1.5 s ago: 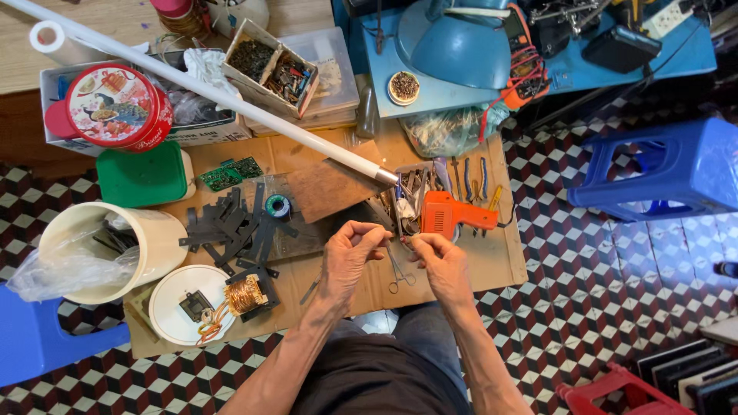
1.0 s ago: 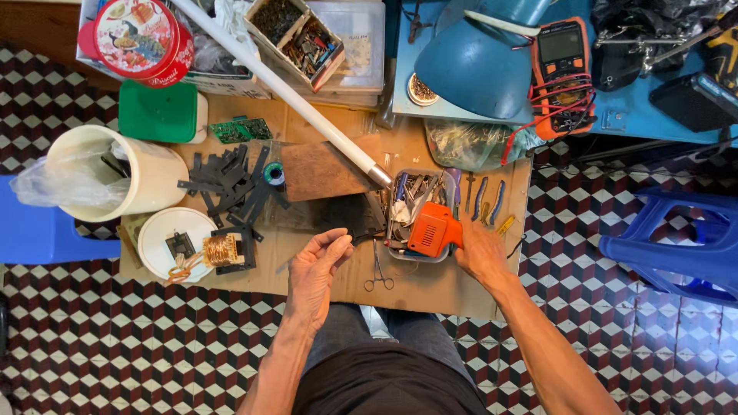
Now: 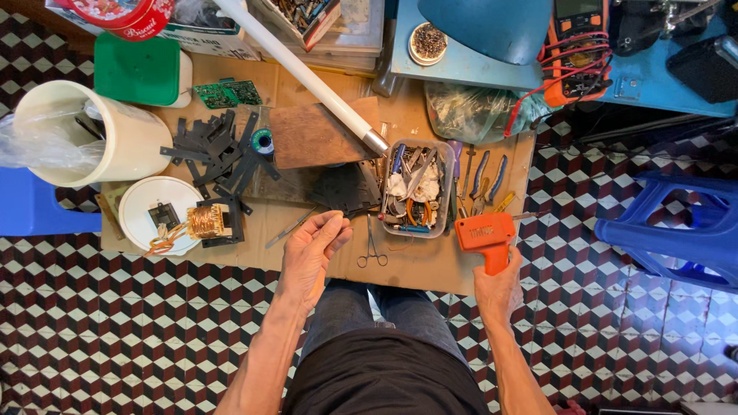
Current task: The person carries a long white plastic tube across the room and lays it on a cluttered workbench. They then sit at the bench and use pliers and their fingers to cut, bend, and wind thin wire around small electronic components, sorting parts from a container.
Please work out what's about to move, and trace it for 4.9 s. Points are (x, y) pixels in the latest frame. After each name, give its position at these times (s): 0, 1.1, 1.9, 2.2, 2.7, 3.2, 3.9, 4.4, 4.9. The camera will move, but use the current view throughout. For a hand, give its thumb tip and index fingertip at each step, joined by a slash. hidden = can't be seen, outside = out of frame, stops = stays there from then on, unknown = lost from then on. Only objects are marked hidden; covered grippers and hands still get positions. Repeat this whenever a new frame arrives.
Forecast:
orange soldering gun: (485, 234) (453, 268) (444, 274) stops
thin metal file: (417, 175) (417, 175) (417, 175) (417, 175) (417, 175) (417, 175) (417, 175) (399, 232) (481, 169)
small piece of thin wire: (346, 216) hidden hidden hidden hidden hidden hidden (359, 193) (414, 151)
left hand: (334, 222)/(339, 216) (221, 260)/(237, 261) (271, 273)/(280, 268) (283, 270)/(292, 267) (280, 266)/(299, 279) (277, 246)/(288, 248) (269, 235)/(280, 241) (349, 199)/(359, 208) (406, 153)/(413, 168)
right hand: (481, 267)/(511, 246) (459, 271)/(473, 255) (438, 220)/(436, 216) (434, 225)/(438, 219) (358, 189)/(361, 192) (350, 211)/(358, 192) (373, 210)/(379, 210) (395, 249)/(395, 246) (425, 167)/(421, 159)

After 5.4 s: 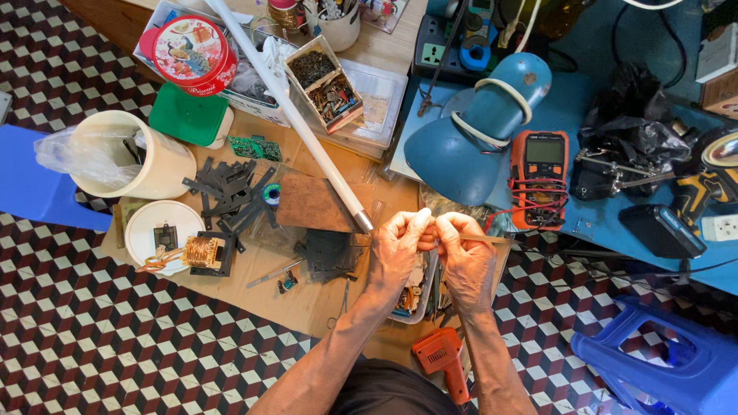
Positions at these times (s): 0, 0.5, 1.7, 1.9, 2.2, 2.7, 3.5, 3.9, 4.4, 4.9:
thin metal file: (482, 239) (471, 232) (439, 231) (437, 232) (435, 230) (430, 224) (430, 229) (426, 226) (431, 230) (417, 229)
small piece of thin wire: (432, 214) (427, 214) (430, 219) (429, 218) (429, 217) (426, 222) (421, 218) (420, 215) (408, 218) (413, 221)
left hand: (426, 216)/(431, 221) (417, 215)/(424, 215) (420, 220)/(422, 216) (419, 218)/(423, 216) (418, 218)/(422, 215) (420, 227)/(423, 223) (411, 219)/(414, 221) (411, 217)/(416, 219) (405, 224)/(412, 225) (404, 223)/(412, 224)
right hand: (442, 223)/(437, 222) (434, 217)/(430, 212) (438, 254)/(442, 228) (437, 257)/(441, 232) (434, 260)/(439, 233) (427, 244)/(431, 220) (427, 252)/(436, 227) (424, 255)/(430, 226) (431, 246)/(428, 220) (421, 257)/(415, 229)

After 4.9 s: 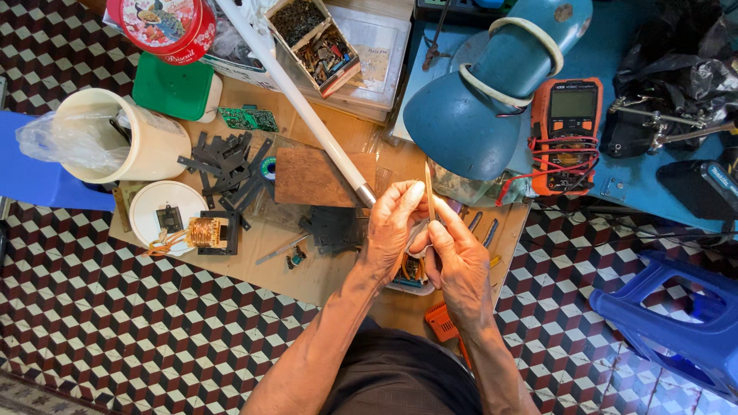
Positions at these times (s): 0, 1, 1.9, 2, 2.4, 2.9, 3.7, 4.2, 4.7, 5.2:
thin metal file: (430, 194) (432, 191) (441, 199) (439, 198) (433, 193) (440, 191) (419, 176) (330, 206) (331, 215) (332, 214)
small piece of thin wire: (424, 184) (427, 187) (436, 196) (435, 193) (429, 190) (435, 194) hidden hidden hidden hidden
left hand: (415, 188)/(424, 188) (424, 192)/(428, 193) (430, 197)/(433, 199) (428, 196)/(431, 197) (424, 193)/(425, 195) (424, 192)/(424, 194) (327, 171)/(332, 171) (314, 190)/(310, 189) (318, 206)/(313, 203) (318, 211)/(314, 209)
right hand: (435, 225)/(428, 195) (438, 217)/(430, 190) (446, 225)/(437, 198) (443, 223)/(434, 196) (438, 220)/(429, 194) (443, 219)/(434, 194) (422, 201)/(412, 203) (337, 225)/(330, 225) (334, 236)/(330, 233) (333, 236)/(332, 231)

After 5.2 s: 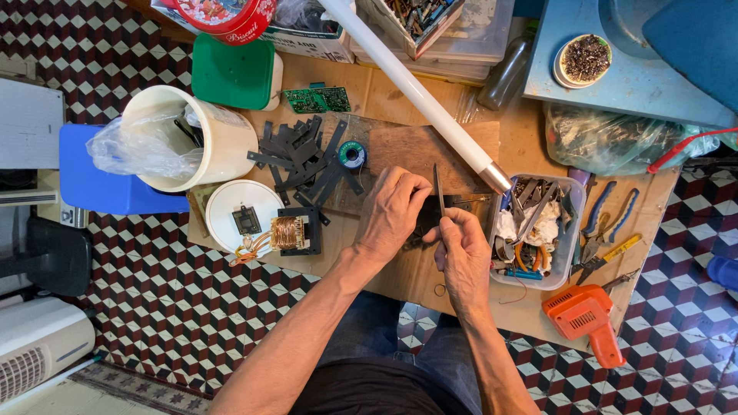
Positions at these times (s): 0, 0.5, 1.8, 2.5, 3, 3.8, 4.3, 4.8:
small piece of thin wire: hidden hidden (432, 191) (430, 191) (429, 190) (418, 204) (414, 192) (431, 190)
left hand: (426, 191)/(422, 189) (426, 189)/(421, 185) (428, 196)/(425, 192) (425, 195)/(421, 190) (425, 195)/(421, 190) (408, 209)/(415, 206) (408, 198)/(416, 199) (420, 194)/(426, 195)

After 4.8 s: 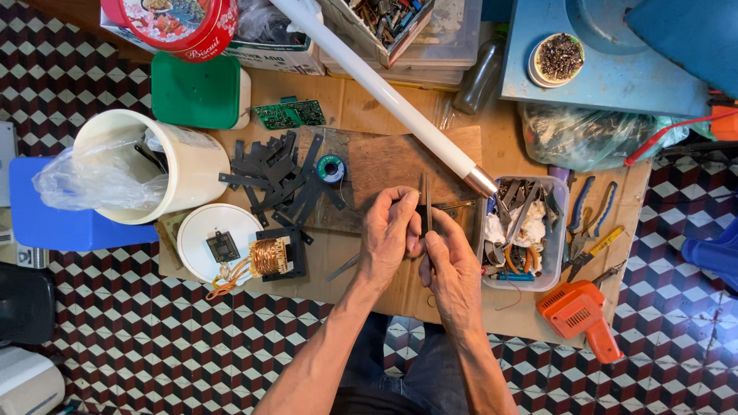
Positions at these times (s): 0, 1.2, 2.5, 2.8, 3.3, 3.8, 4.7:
thin metal file: (427, 204) (417, 198) (512, 220) stops
blue-handled pliers: (587, 218) (587, 218) (587, 218) (583, 224) outside (498, 309) (446, 275)
small piece of thin wire: (420, 194) (413, 189) (443, 263) (457, 269) (476, 249) (442, 230) (441, 227)
left hand: (409, 198)/(415, 199) (410, 191)/(410, 195) (433, 263)/(428, 255) (442, 273)/(442, 262) (461, 250)/(466, 244) (427, 233)/(430, 213) (433, 233)/(428, 202)
right hand: (432, 236)/(428, 212) (426, 224)/(421, 199) (587, 290)/(590, 278) (566, 250)/(581, 251) outside (466, 322)/(463, 296) (430, 292)/(430, 284)

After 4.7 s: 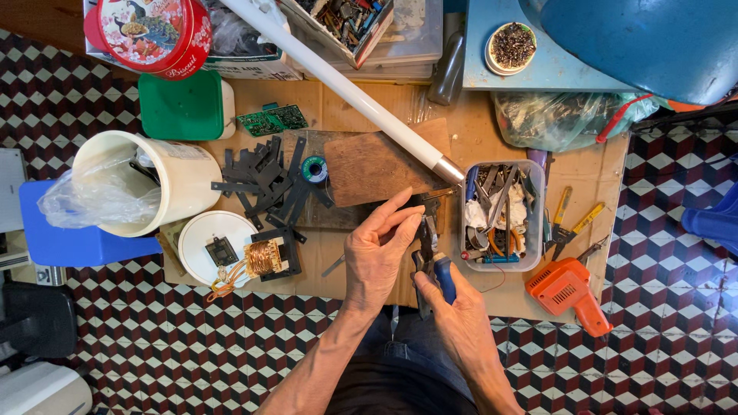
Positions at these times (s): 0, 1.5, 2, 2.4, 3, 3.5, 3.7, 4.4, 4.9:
thin metal file: (502, 201) (502, 201) (502, 201) (502, 201) (502, 201) (502, 201) (502, 201) (499, 200) (416, 187)
blue-handled pliers: (432, 259) (439, 253) (439, 252) (439, 253) (427, 262) (407, 237) (390, 246) (364, 216) (366, 212)
left hand: (415, 220)/(410, 190) (420, 223)/(419, 212) (417, 220)/(419, 212) (417, 221)/(418, 214) (403, 257)/(419, 273) (410, 261)/(403, 246) (404, 274)/(403, 260) (373, 238)/(351, 190) (381, 237)/(367, 192)
right hand: (419, 277)/(420, 270) (425, 268)/(429, 263) (425, 270)/(433, 248) (427, 273)/(434, 250) (456, 246)/(408, 263) (427, 256)/(412, 240) (398, 271)/(426, 229) (504, 231)/(515, 232) (411, 231)/(421, 213)

